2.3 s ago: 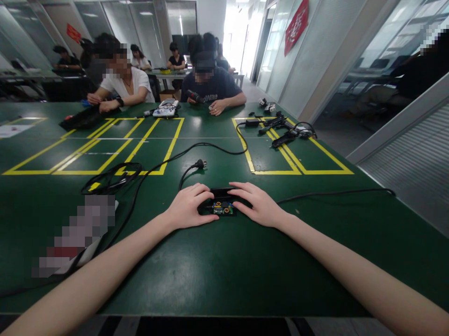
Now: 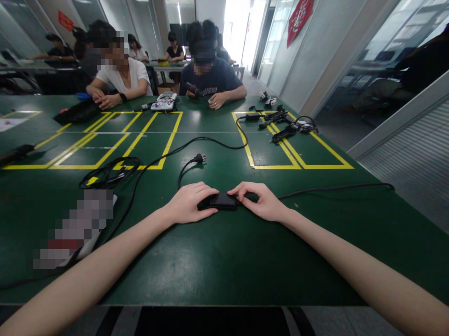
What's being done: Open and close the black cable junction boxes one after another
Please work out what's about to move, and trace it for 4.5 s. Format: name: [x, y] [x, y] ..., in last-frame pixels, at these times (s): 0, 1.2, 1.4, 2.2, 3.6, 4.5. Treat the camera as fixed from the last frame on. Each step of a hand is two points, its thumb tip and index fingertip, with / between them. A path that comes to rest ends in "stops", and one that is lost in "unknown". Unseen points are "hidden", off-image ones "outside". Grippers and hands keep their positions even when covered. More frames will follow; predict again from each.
right hand: [241, 198]/[241, 203] [228, 211]/[221, 201] [228, 211]/[221, 203] [226, 214]/[222, 199] [235, 204]/[218, 196] [233, 201]/[222, 193]

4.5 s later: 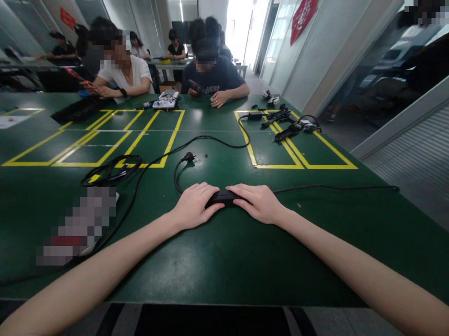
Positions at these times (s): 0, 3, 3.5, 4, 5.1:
black junction box with power cable: hidden [318, 161] [321, 159] [316, 161] [226, 201]
left hand: [224, 205]/[219, 196] [221, 208]/[224, 209] [221, 208]/[223, 208] [221, 207]/[223, 208] [222, 209]/[226, 195]
right hand: [234, 200]/[224, 192] [327, 158]/[341, 154] [312, 160]/[330, 150] [309, 162]/[315, 158] [227, 207]/[221, 196]

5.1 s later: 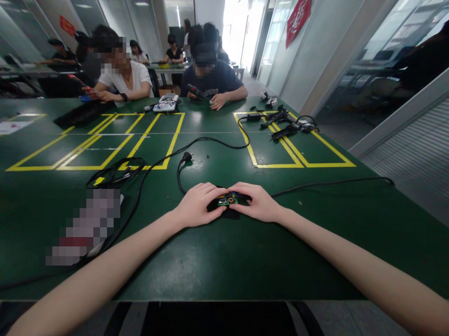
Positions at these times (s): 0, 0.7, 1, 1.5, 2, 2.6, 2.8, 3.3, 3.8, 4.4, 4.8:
black junction box with power cable: [229, 200] [226, 195] [225, 195] [226, 191] [226, 191] [225, 189] [225, 189] [226, 190] [227, 200] [226, 196] [228, 196]
left hand: [225, 208]/[229, 195] [220, 200]/[225, 191] [213, 191]/[217, 194] [212, 189]/[215, 192] [214, 189]/[216, 190] [214, 188]/[215, 190] [213, 187]/[215, 190] [212, 187]/[214, 190] [210, 196]/[211, 199] [211, 193]/[212, 196] [214, 194]/[216, 196]
right hand: [230, 206]/[224, 196] [232, 198]/[225, 188] [232, 198]/[226, 190] [229, 202]/[226, 177] [229, 203]/[225, 179] [229, 200]/[226, 180] [228, 199]/[225, 183] [242, 190]/[241, 193] [243, 199]/[242, 202] [242, 195]/[240, 197] [243, 195]/[240, 197]

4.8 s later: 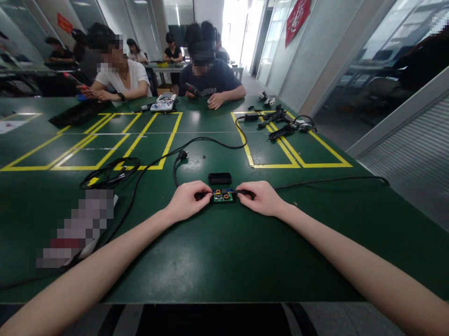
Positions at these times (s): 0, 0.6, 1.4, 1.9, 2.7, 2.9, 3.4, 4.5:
black junction box lid: [220, 178] [220, 178] [220, 178] [219, 178] [220, 184] [221, 183] [222, 185] [223, 191]
left hand: [209, 194]/[211, 197] [212, 195]/[211, 198] [216, 203]/[212, 200] [218, 205]/[213, 183] [216, 205]/[214, 187] [216, 204]/[216, 186] [217, 204]/[215, 188] [215, 203]/[216, 181]
right hand: [238, 195]/[236, 197] [236, 191]/[237, 198] [235, 192]/[236, 198] [231, 192]/[224, 179] [235, 192]/[227, 188] [237, 190]/[228, 185] [237, 192]/[229, 188] [238, 191]/[229, 185]

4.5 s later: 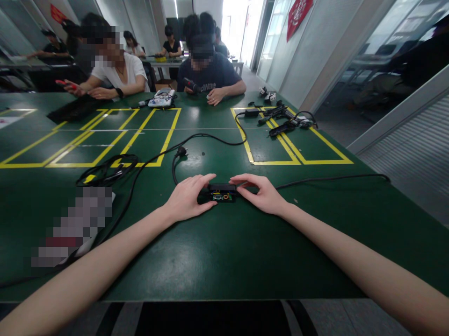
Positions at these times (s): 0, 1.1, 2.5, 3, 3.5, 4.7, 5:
left hand: [214, 201]/[215, 178] [218, 200]/[215, 191] [220, 205]/[221, 192] [217, 199]/[224, 186] [218, 201]/[217, 183] [218, 201]/[216, 189] [216, 200]/[220, 184]
right hand: [237, 188]/[228, 182] [232, 202]/[219, 189] [224, 205]/[219, 194] [230, 195]/[223, 186] [228, 199]/[226, 191] [226, 204]/[216, 190] [227, 203]/[212, 193]

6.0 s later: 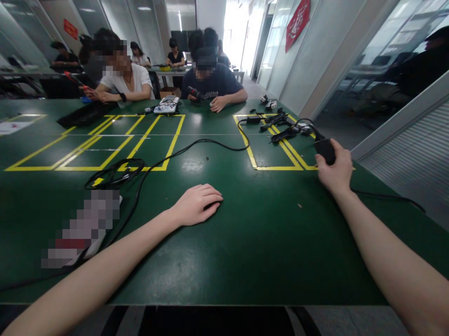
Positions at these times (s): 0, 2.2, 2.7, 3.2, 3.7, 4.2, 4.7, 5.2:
black junction box with power cable: hidden [319, 163] [310, 163] [301, 162] [237, 200] [237, 197] [236, 191] [233, 195]
left hand: [219, 204]/[223, 203] [220, 204]/[222, 205] [220, 204]/[222, 205] [219, 204]/[221, 205] [223, 209]/[226, 196] [222, 208]/[225, 193] [223, 210]/[225, 187] [222, 206]/[225, 186]
right hand: [316, 155]/[328, 141] [320, 161]/[337, 152] unknown

